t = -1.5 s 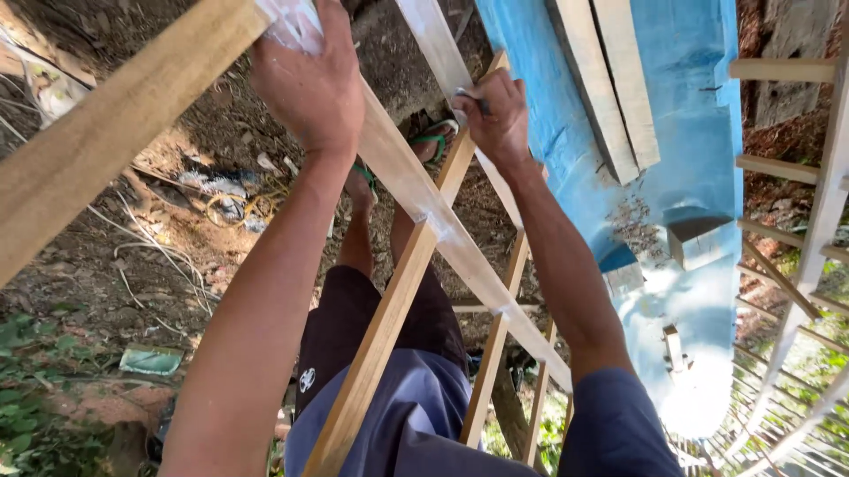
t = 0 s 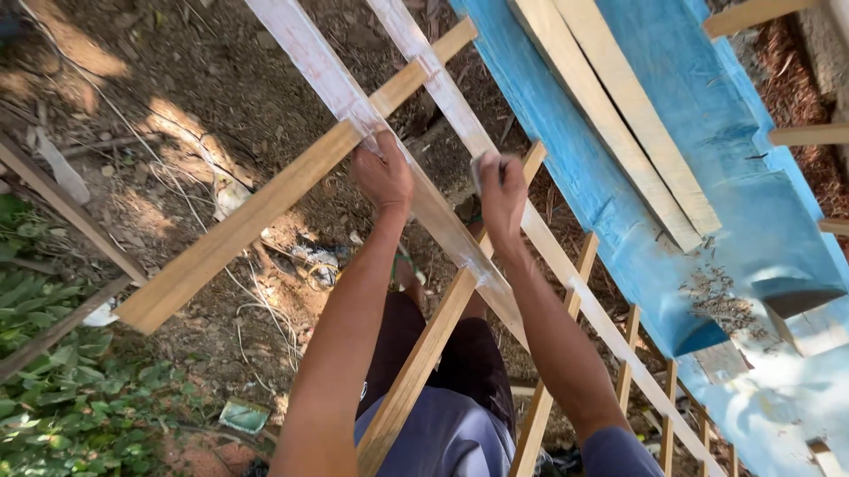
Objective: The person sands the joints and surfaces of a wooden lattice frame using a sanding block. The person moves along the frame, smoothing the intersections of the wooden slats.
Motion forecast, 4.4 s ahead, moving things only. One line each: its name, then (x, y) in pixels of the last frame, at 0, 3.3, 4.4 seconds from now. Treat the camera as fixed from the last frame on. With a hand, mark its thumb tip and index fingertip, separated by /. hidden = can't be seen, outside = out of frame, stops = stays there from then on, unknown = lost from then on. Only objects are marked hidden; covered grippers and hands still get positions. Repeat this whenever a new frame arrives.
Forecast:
small grey sanding block: (486, 170) hidden (389, 142)
left hand: (388, 131)/(390, 144) outside outside
right hand: (480, 148)/(482, 170) (497, 125)/(497, 121) (377, 134)/(388, 128)

